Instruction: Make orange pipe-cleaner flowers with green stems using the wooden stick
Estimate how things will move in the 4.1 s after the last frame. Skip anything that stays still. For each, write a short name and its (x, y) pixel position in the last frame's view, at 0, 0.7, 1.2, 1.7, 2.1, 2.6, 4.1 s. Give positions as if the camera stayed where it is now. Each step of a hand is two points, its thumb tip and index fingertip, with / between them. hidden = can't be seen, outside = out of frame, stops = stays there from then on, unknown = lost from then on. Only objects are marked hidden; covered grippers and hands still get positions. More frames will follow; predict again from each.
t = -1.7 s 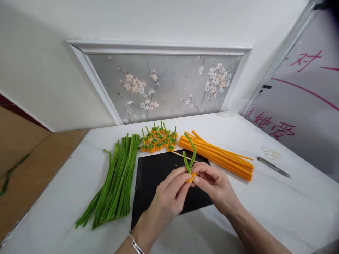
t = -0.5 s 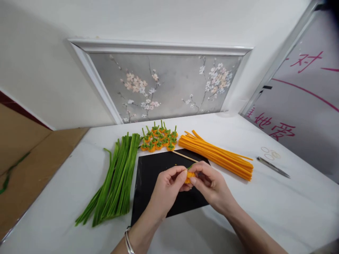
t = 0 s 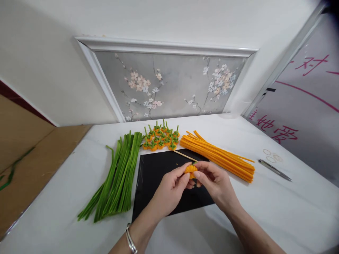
left hand: (191, 173)/(196, 165) (188, 167)/(190, 170) (191, 173)/(192, 172) (192, 173)/(191, 170) stops

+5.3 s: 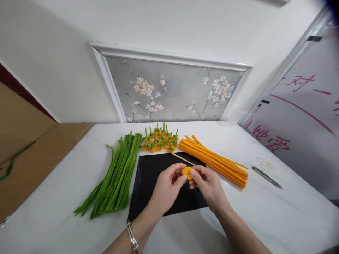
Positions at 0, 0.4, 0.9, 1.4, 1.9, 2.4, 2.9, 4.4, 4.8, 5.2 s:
orange pipe-cleaner flower with green stem: (188, 173) (186, 172) (188, 173) (187, 170) (174, 161) (178, 163) (182, 171) (182, 175) stops
left hand: (188, 176)/(188, 168) (190, 170)/(189, 172) (190, 165)/(188, 169) (189, 167)/(187, 168) (164, 164)/(171, 158) (174, 160)/(174, 153) (187, 177)/(186, 172) (179, 174)/(183, 172) (181, 178)/(184, 176) (176, 178)/(181, 175)
right hand: (190, 168)/(188, 173) (189, 174)/(186, 172) (193, 167)/(187, 172) (189, 169)/(186, 167) (195, 167)/(190, 164) (190, 169)/(185, 170) (189, 170)/(186, 174) (193, 169)/(187, 174) (191, 172)/(185, 171) (189, 176)/(182, 178)

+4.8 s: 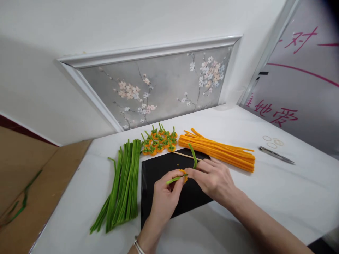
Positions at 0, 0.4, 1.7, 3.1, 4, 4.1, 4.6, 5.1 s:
orange pipe-cleaner flower with green stem: (183, 176) (182, 176) (183, 178) (184, 181) (183, 180) (184, 181) (185, 186) (186, 184)
left hand: (183, 178)/(186, 176) (179, 179)/(183, 176) (180, 181)/(186, 179) (182, 182)/(188, 182) (180, 184)/(187, 181) (182, 183)/(188, 181) stops
right hand: (191, 171)/(186, 171) (191, 175)/(185, 179) (184, 176)/(185, 179) (188, 177)/(185, 182) (188, 177)/(187, 184) (190, 177)/(187, 184) (190, 174)/(187, 179) (189, 177)/(188, 183)

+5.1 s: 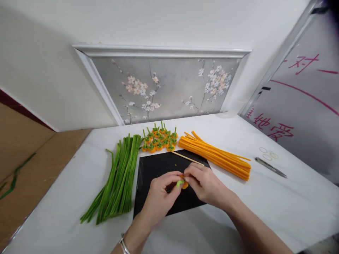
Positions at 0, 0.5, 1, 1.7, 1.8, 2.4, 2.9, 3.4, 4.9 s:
orange pipe-cleaner flower with green stem: (183, 183) (185, 186) (188, 193) (183, 183) (183, 180) (179, 171) (176, 173) (177, 173) (180, 178)
left hand: (180, 183)/(186, 183) (184, 186)/(188, 188) (189, 192)/(192, 196) (183, 184)/(186, 183) (182, 182)/(185, 181) (176, 174)/(177, 177) (173, 172)/(175, 168) (174, 174)/(179, 171) (177, 180)/(185, 181)
right hand: (188, 176)/(186, 182) (191, 178)/(187, 179) (186, 186)/(188, 191) (187, 176)/(184, 182) (188, 173)/(184, 173) (182, 176)/(183, 177) (178, 185)/(182, 180) (185, 177)/(181, 179) (178, 183)/(183, 179)

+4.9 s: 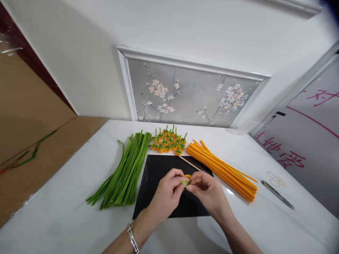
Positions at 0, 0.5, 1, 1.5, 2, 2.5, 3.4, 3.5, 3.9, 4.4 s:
orange pipe-cleaner flower with green stem: (187, 180) (188, 188) (185, 186) (187, 184) (187, 185) (188, 182) (189, 183) (188, 181) (190, 184) (189, 179)
left hand: (185, 181)/(192, 185) (185, 182)/(191, 189) (182, 182)/(187, 189) (182, 180)/(187, 186) (184, 183)/(190, 185) (184, 183)/(187, 183) (187, 179)/(187, 179) (185, 179)/(188, 180) (186, 183)/(189, 185) (184, 179)/(193, 177)
right hand: (185, 185)/(190, 182) (195, 185)/(186, 190) (193, 183)/(189, 188) (197, 179)/(194, 182) (195, 184)/(187, 186) (196, 177)/(192, 178) (200, 173)/(196, 177) (197, 176)/(195, 181) (194, 180)/(189, 184) (190, 191)/(191, 201)

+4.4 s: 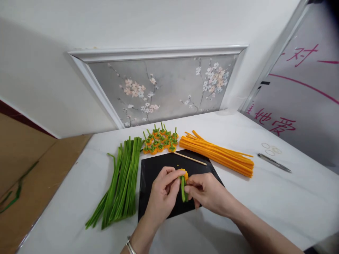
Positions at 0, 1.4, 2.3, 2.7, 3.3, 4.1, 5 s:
orange pipe-cleaner flower with green stem: (183, 178) (183, 177) (183, 180) (183, 189) (184, 179) (184, 185) (182, 178)
left hand: (179, 180)/(187, 175) (179, 177)/(182, 183) (181, 178)/(183, 185) (183, 182)/(182, 186) (178, 187)/(189, 186) (182, 181)/(183, 188) (174, 174)/(179, 179)
right hand: (187, 189)/(190, 199) (184, 181)/(188, 182) (187, 181)/(189, 184) (191, 185)/(186, 193) (185, 179)/(189, 188) (187, 179)/(187, 183) (185, 182)/(188, 182)

